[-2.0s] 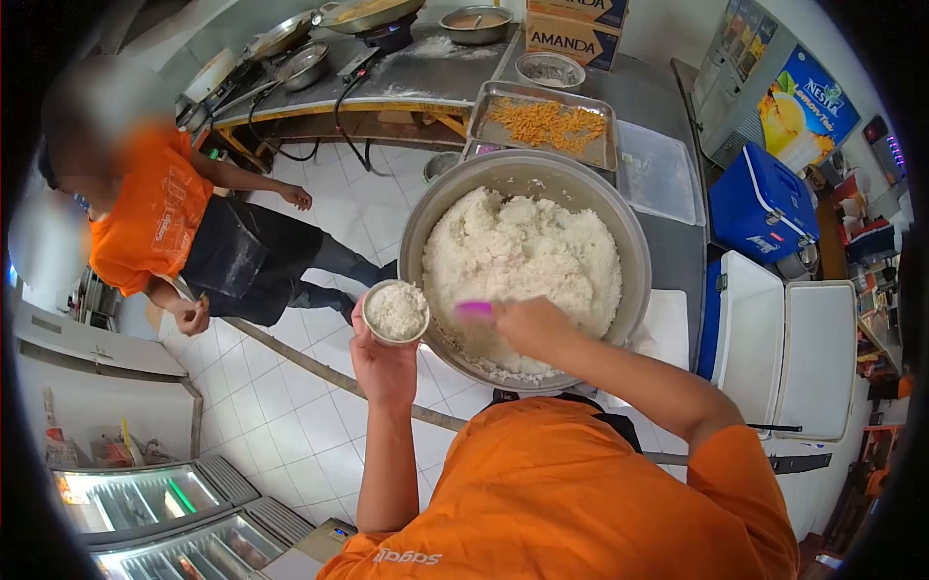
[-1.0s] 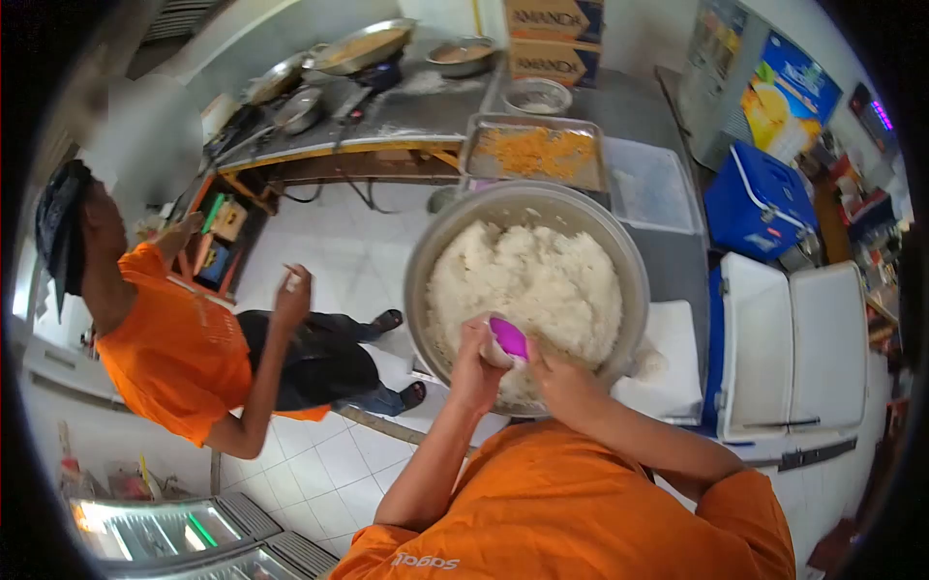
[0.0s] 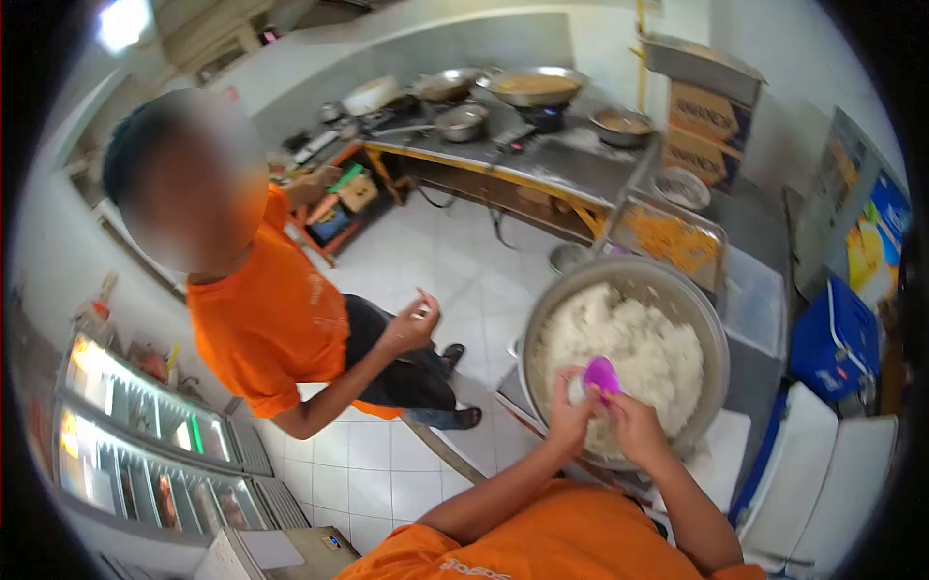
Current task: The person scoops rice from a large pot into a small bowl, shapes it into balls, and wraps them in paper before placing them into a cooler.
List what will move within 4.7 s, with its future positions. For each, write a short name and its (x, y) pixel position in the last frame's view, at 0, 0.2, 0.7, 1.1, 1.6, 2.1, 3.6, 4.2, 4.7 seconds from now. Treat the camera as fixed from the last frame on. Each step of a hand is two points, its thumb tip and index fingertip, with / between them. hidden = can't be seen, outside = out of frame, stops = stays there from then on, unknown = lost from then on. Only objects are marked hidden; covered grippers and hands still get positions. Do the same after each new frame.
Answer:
purple rice scoop: (602, 378) (617, 373) (635, 372) (648, 349) (645, 417) hidden (597, 432) stops
small white bowl: (582, 389) (593, 383) (595, 372) (589, 404) (589, 436) (618, 410) hidden (735, 392) (735, 392)
left hand: (596, 385)/(586, 374) (610, 386)/(589, 367) (611, 379)/(589, 356) (557, 353)/(608, 380) (560, 365)/(633, 419) (565, 359)/(618, 370) (596, 486)/(590, 480) (679, 512)/(678, 504) (718, 504)/(718, 490)
right hand: (616, 406)/(608, 396) (625, 404)/(620, 401) (638, 397)/(628, 404) (667, 382)/(669, 345) (654, 402)/(649, 377) (594, 444)/(682, 358) (756, 369)/(763, 362) (777, 425)/(771, 426) (796, 441)/(787, 439)

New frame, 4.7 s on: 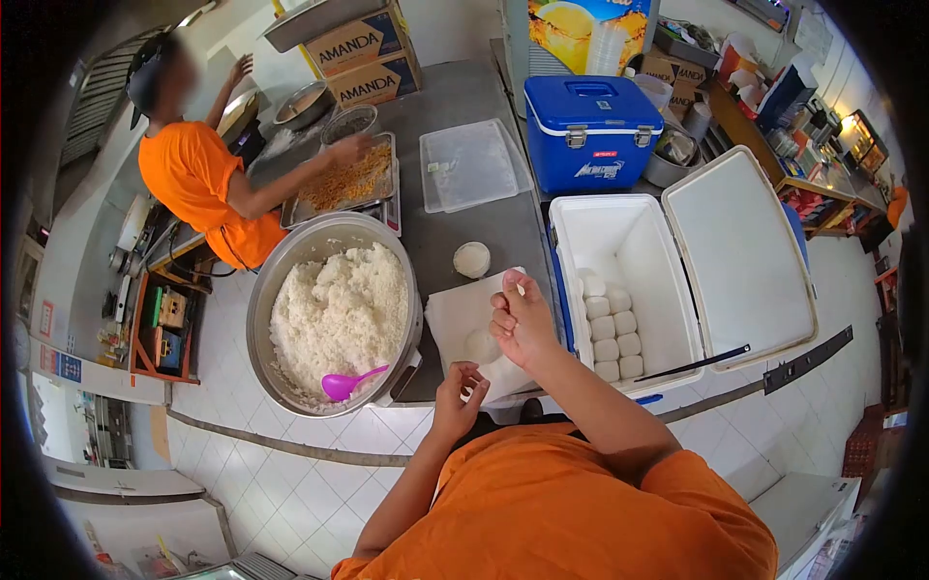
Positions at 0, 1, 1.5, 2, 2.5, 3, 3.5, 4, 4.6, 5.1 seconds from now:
left hand: (486, 382)/(475, 370) (478, 389)/(471, 378) (475, 392)/(472, 380) (448, 394)/(430, 365) (413, 419)/(422, 408) (504, 404)/(496, 380) (502, 381)/(482, 345) (504, 372)/(489, 336) (509, 369)/(484, 343) (469, 367)/(467, 340)
right hand: (511, 274)/(507, 277) (475, 296)/(459, 281) (515, 391)/(512, 370) (526, 395)/(520, 380) (524, 388)/(523, 379) (506, 338)/(509, 339) (529, 349)/(531, 349) (515, 319)/(509, 306) (488, 352)/(484, 342) (495, 376)/(492, 345)

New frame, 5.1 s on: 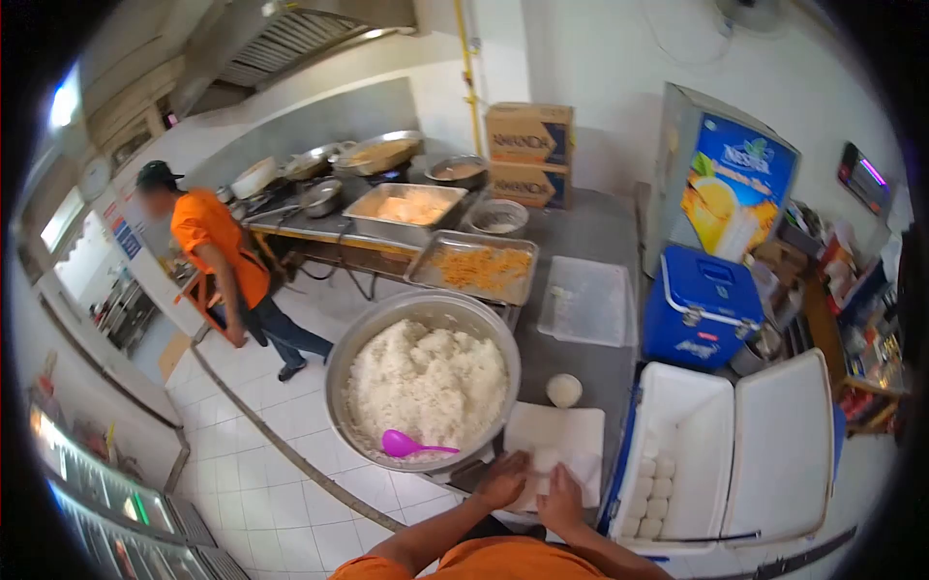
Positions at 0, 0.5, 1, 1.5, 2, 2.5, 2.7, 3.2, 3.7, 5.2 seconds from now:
small white bowl: (563, 390) (563, 390) (563, 390) (563, 390) (563, 390) (563, 390) (563, 390) (563, 390) (565, 388) (322, 418)
rice ball with white paper wrapper: (543, 463) (539, 462) (545, 457) (552, 452) (557, 476) (575, 477) (594, 475) (686, 432) (667, 438) hidden
left hand: (522, 479)/(532, 457) (525, 459)/(525, 451) (534, 454)/(534, 448) (548, 463)/(534, 452) (575, 474)/(552, 458) (583, 488)/(569, 464) (600, 489)/(591, 470) (577, 427)/(552, 394) (582, 401)/(547, 368) (304, 433)/(322, 403)
right hand: (542, 495)/(552, 469) (564, 471)/(566, 467) (565, 462)/(568, 458) (551, 446)/(559, 446) (572, 479)/(575, 473) (574, 492)/(584, 465) (586, 499)/(596, 457) (672, 441)/(681, 433) (664, 449)/(664, 436) (420, 436)/(420, 436)

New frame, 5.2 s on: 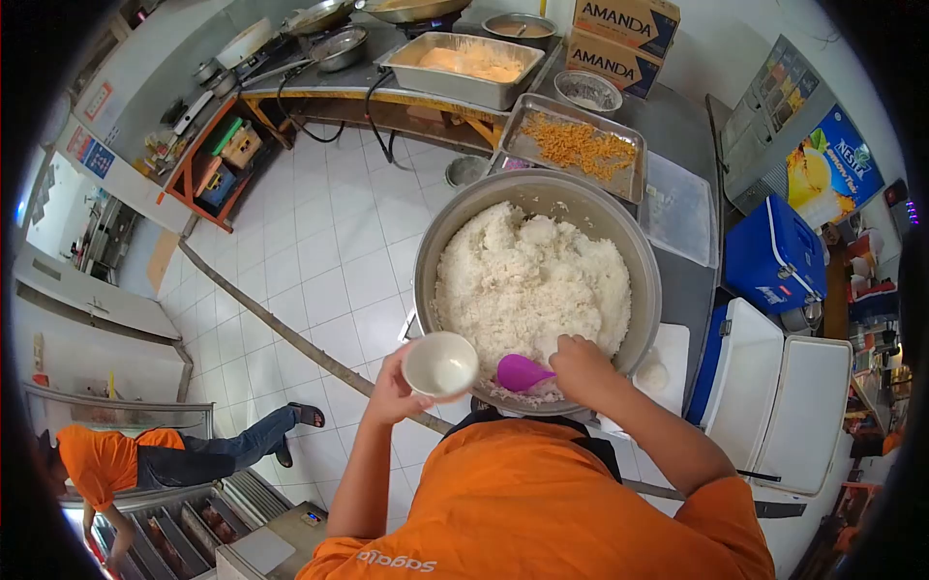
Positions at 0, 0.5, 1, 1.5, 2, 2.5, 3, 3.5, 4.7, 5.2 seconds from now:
purple rice scoop: (523, 373) (519, 323) (538, 355) (506, 350) (541, 260) (495, 287) (486, 357) (581, 371) (550, 309) (531, 352)
small white bowl: (440, 365) (419, 351) (417, 366) (413, 346) (467, 306) (396, 308) (409, 334) (465, 337) (491, 318) (522, 361)
molded rice ball: hidden hidden hidden hidden (468, 307) (396, 309) (408, 335) (466, 338) (494, 319) (525, 361)
left hand: (432, 404)/(435, 342) (437, 391)/(408, 334) (376, 365)/(392, 334) (401, 341)/(398, 318) (443, 300)/(473, 283) (361, 304)/(389, 286) (370, 324)/(394, 306) (436, 316)/(457, 307) (464, 302)/(476, 290) (476, 355)/(497, 326)
right hand: (562, 371)/(558, 368) (555, 350)/(546, 329) (566, 370)/(570, 369) (518, 355)/(516, 358) (564, 307)/(563, 318) (522, 309)/(523, 301) (520, 366)/(521, 362) (605, 379)/(592, 372) (569, 355)/(572, 342) (644, 426)/(653, 379)

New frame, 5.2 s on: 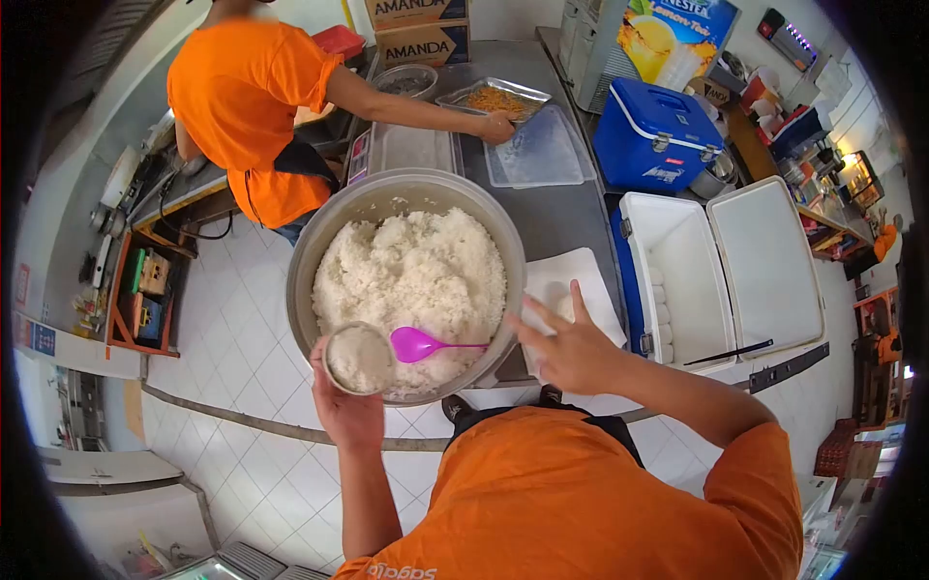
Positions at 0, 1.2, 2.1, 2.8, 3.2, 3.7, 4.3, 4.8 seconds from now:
small white bowl: (359, 358) (539, 219) stops
rice ball with white paper wrapper: (570, 311) (570, 311) (570, 311) (576, 334) (570, 322) (565, 322) (577, 339) (564, 320)
molded rice ball: (359, 357) (539, 218) stops
left hand: (314, 369)/(327, 337) (569, 238)/(530, 226) (567, 359)/(563, 351) (597, 361)/(588, 329) (597, 356)/(588, 323) (603, 348)/(593, 316) (578, 358)/(583, 335) (554, 329)/(553, 315)
right hand: (539, 367)/(513, 318) (636, 292)/(630, 259) (603, 362)/(602, 339) (600, 335)/(603, 334) (588, 278)/(601, 273) (582, 312)/(577, 302) (591, 347)/(592, 322) (589, 316)/(589, 316)

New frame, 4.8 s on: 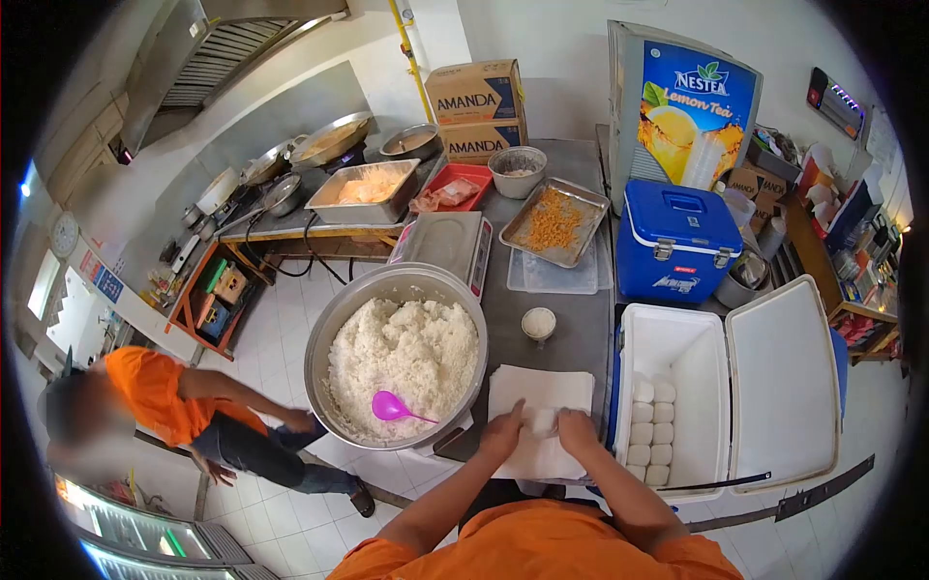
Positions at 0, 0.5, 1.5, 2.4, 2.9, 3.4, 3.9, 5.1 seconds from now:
purple rice scoop: (392, 407) (392, 407) (392, 407) (392, 407) (392, 407) (385, 407) (377, 320) (407, 416)
small white bowl: (539, 323) (539, 323) (539, 323) (539, 417) (492, 455) (286, 402) (296, 409) (301, 402)
rice ball with white paper wrapper: (541, 422) (543, 422) (658, 359) (655, 363) hidden hidden hidden hidden
left hand: (519, 427)/(523, 414) (526, 424)/(525, 421) (564, 342)/(516, 322) (539, 433)/(540, 390) (500, 476)/(479, 425) (286, 416)/(276, 389) (265, 408)/(282, 388) (285, 394)/(293, 378)
right hand: (561, 423)/(563, 422) (559, 417)/(560, 422) (650, 362)/(665, 355) (649, 356)/(660, 353) (535, 348)/(539, 349) (393, 408)/(394, 403) (374, 342)/(384, 336) (395, 414)/(400, 418)

